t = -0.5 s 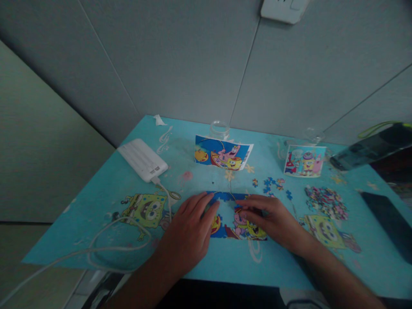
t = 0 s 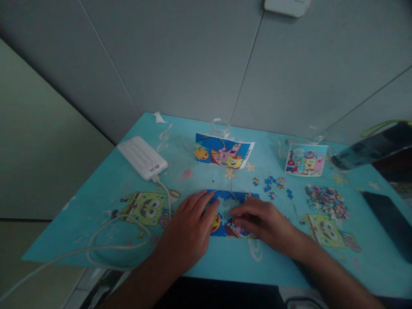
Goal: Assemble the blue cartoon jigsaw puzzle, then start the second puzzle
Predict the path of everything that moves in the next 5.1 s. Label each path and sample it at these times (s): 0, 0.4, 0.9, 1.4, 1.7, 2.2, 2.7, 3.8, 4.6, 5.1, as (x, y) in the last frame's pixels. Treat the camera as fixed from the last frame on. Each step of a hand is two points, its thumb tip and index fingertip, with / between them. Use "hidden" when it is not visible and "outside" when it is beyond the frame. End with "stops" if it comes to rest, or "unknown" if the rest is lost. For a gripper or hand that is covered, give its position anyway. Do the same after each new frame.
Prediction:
small red and blue jigsaw piece: (231, 216) (226, 219) stops
small pink and orange jigsaw piece: (281, 180) (281, 180) (281, 180) (281, 180) (281, 180) (281, 180) (281, 180) (281, 180) (282, 181) (302, 175)
left hand: (207, 220)/(220, 202) (208, 221)/(220, 202) (216, 222)/(220, 202) stops
right hand: (238, 223)/(230, 215) (232, 224)/(223, 221) (230, 223)/(221, 219) (237, 214)/(229, 212) (237, 215)/(230, 213) (238, 215)/(231, 214) (234, 230)/(224, 229) (305, 177)/(297, 172) (290, 185)/(285, 184) (304, 178)/(299, 175)

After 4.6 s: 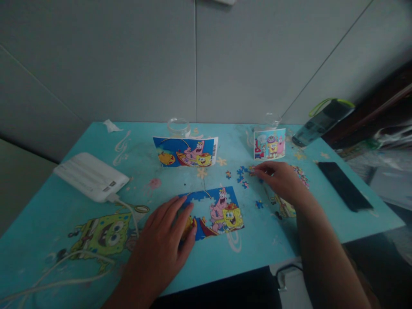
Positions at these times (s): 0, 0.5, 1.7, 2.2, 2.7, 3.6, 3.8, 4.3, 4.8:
small pink and orange jigsaw piece: (251, 169) (267, 159) (208, 217) (206, 222) (209, 221) (203, 223) (204, 222) (207, 222) (208, 220)
right hand: (258, 171)/(255, 171) (269, 161)/(265, 160) (216, 224)/(206, 219) (209, 229)/(204, 218) (217, 225)/(206, 219) (210, 226)/(203, 224) (210, 225)/(204, 222) (222, 230)/(207, 222) (223, 230)/(210, 223)

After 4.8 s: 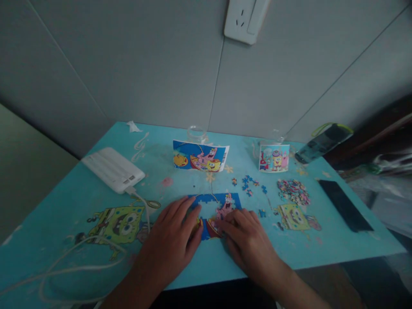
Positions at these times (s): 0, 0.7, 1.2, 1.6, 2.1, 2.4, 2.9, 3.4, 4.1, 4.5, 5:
small blue, orange and pink jigsaw piece: (234, 181) (234, 181) (219, 209) (210, 214) (211, 214) (211, 217) (241, 176) (238, 190) (265, 164) (256, 172) (254, 175)
right hand: (228, 233)/(216, 225) (235, 184)/(235, 182) (224, 207)/(220, 209) (214, 213)/(208, 216) (217, 217)/(210, 213) (216, 219)/(213, 219) (247, 178)/(244, 177) (240, 192)/(237, 190) (267, 167)/(265, 163) (262, 175)/(259, 172) (253, 190)/(252, 189)

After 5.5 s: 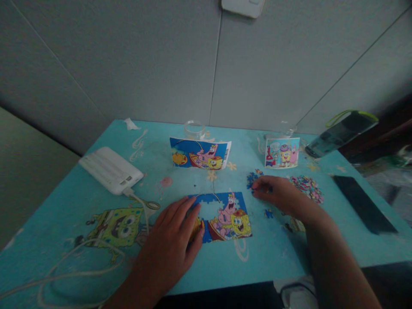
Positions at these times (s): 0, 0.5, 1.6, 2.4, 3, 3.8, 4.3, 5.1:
small blue and pink jigsaw piece: (254, 191) (254, 190) (216, 207) (221, 200) (223, 203) (219, 206) stops
right hand: (257, 193)/(254, 191) (257, 193)/(255, 191) (218, 210)/(217, 210) (225, 202)/(222, 202) (227, 204)/(225, 206) (223, 211)/(222, 210) (223, 211)/(222, 211) (274, 172)/(272, 172)

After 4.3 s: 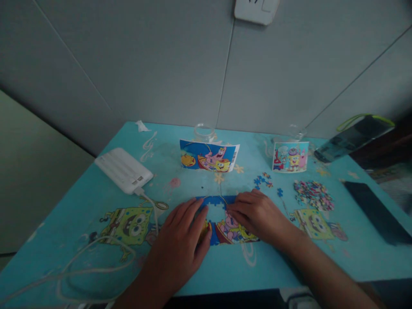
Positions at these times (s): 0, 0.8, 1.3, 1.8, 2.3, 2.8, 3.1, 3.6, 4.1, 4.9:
small blue and yellow jigsaw piece: (269, 185) (269, 185) (269, 185) (268, 184) (268, 184) (259, 189) (223, 212) (224, 207) (220, 210) (221, 207)
right hand: (231, 214)/(229, 214) (282, 176)/(280, 176) (271, 186)/(271, 185) (270, 186)/(268, 183) (270, 187)/(269, 184) (264, 193)/(257, 190) (226, 218)/(220, 211) (226, 214)/(221, 204) (224, 215)/(221, 210) (225, 212)/(224, 208)

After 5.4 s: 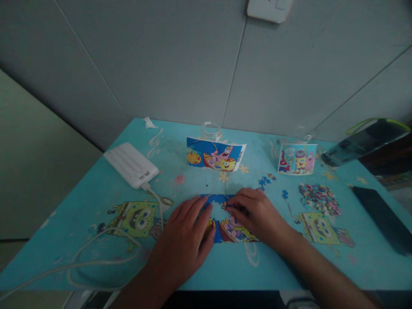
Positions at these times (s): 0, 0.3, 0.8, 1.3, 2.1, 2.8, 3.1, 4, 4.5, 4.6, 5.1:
small blue and yellow jigsaw piece: (225, 206) (230, 202) (246, 198) (226, 218) (226, 216) (223, 218) (223, 218) (224, 215) stops
right hand: (229, 210)/(227, 207) (237, 208)/(235, 205) (253, 202)/(251, 201) (231, 222)/(229, 219) (230, 225)/(226, 217) (229, 226)/(225, 220) (231, 223)/(224, 219) (232, 218)/(224, 214) (229, 220)/(221, 212) stops

